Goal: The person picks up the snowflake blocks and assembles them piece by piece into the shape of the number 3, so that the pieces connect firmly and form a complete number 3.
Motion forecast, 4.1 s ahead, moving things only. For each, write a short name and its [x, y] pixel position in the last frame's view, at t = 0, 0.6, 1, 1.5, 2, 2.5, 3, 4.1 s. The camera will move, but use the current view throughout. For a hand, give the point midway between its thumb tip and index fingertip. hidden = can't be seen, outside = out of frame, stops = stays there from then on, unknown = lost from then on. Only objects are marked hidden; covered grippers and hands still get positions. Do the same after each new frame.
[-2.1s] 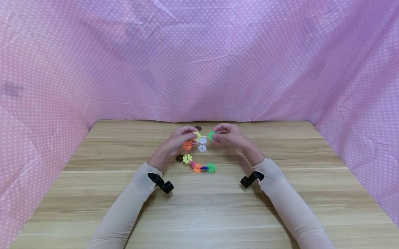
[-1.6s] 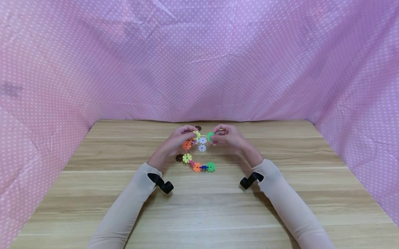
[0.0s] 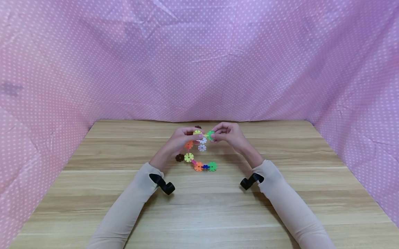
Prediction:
multicolored snowflake block chain: [190, 146] [190, 146] [187, 142] [184, 144] [186, 141] [191, 135] [185, 133] [181, 128]
green snowflake block: [209, 136] [209, 135] [207, 134] [206, 140] [208, 141] [208, 139] [202, 141] [194, 145]
left hand: [202, 134] [202, 133] [197, 129] [198, 133] [193, 127] [200, 140] [198, 144] [190, 145]
right hand: [211, 134] [210, 133] [208, 132] [208, 138] [209, 140] [209, 139] [203, 144] [200, 149]

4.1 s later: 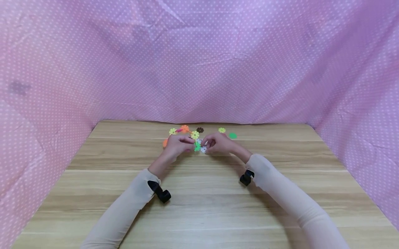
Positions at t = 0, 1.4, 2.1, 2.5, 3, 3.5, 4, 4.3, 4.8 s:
green snowflake block: [198, 146] [198, 150] [197, 148] [197, 148] [198, 149] [200, 148] [201, 148] [204, 145] [207, 143]
white snowflake block: [204, 149] [207, 150] [208, 150] [206, 145] [207, 143] [207, 145] [208, 146] [209, 145] [211, 143]
left hand: [193, 146] [194, 148] [194, 147] [193, 146] [195, 147] [196, 147] [198, 147] [200, 144] [198, 138]
right hand: [203, 150] [204, 152] [205, 152] [205, 146] [207, 143] [208, 145] [208, 146] [209, 145] [210, 143]

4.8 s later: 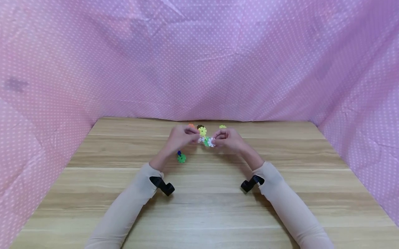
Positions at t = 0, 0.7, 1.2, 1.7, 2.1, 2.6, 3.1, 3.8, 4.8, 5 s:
multicolored snowflake block chain: [191, 127] [184, 140] [181, 145] [179, 147] [179, 148] [180, 149] [181, 151] [180, 150] [175, 150] [175, 150]
green snowflake block: [207, 142] [207, 144] [204, 140] [200, 137] [200, 136] [200, 136] [202, 138] [200, 136] [195, 135] [195, 136]
white snowflake block: [211, 142] [209, 140] [208, 136] [208, 134] [208, 134] [207, 135] [208, 137] [206, 136] [201, 135] [201, 135]
right hand: [211, 141] [209, 141] [207, 135] [208, 134] [207, 135] [206, 136] [209, 138] [205, 137] stops

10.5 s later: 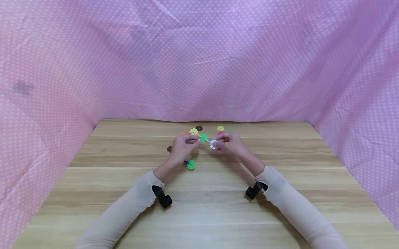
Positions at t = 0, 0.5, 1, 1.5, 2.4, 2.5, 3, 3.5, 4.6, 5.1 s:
multicolored snowflake block chain: [184, 136] [186, 134] [193, 129] [197, 127] [197, 126] [197, 126] [197, 125] [199, 126] [201, 124] [202, 120]
green snowflake block: [203, 138] [205, 141] [206, 145] [207, 147] [207, 146] [207, 145] [206, 145] [207, 145] [208, 144] [208, 141]
white snowflake block: [209, 141] [208, 146] [208, 151] [206, 153] [206, 152] [206, 151] [206, 151] [206, 151] [206, 150] [206, 147]
white snowflake block: [214, 145] [211, 151] [208, 158] [205, 159] [205, 158] [205, 158] [204, 157] [205, 157] [204, 156] [204, 154]
pink snowflake block: [221, 133] [221, 133] [221, 133] [221, 133] [221, 135] [222, 135] [222, 138] [215, 138] stops
right hand: [212, 144] [210, 151] [220, 144] [223, 136] [220, 136] [220, 136] [219, 139] [213, 140] stops

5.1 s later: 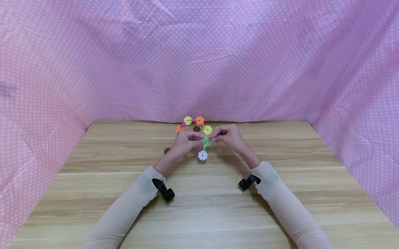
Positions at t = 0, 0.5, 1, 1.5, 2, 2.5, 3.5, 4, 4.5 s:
white snowflake block: [203, 156] [204, 155] [201, 155] [199, 156] [198, 157] [197, 157] [196, 152] stops
green snowflake block: hidden hidden hidden [229, 134] [229, 134] [229, 135] [219, 137] [216, 139] [214, 139]
right hand: [210, 139] [209, 137] [209, 139] [221, 128] [230, 133] [228, 135] [218, 137] [215, 138] [213, 138]

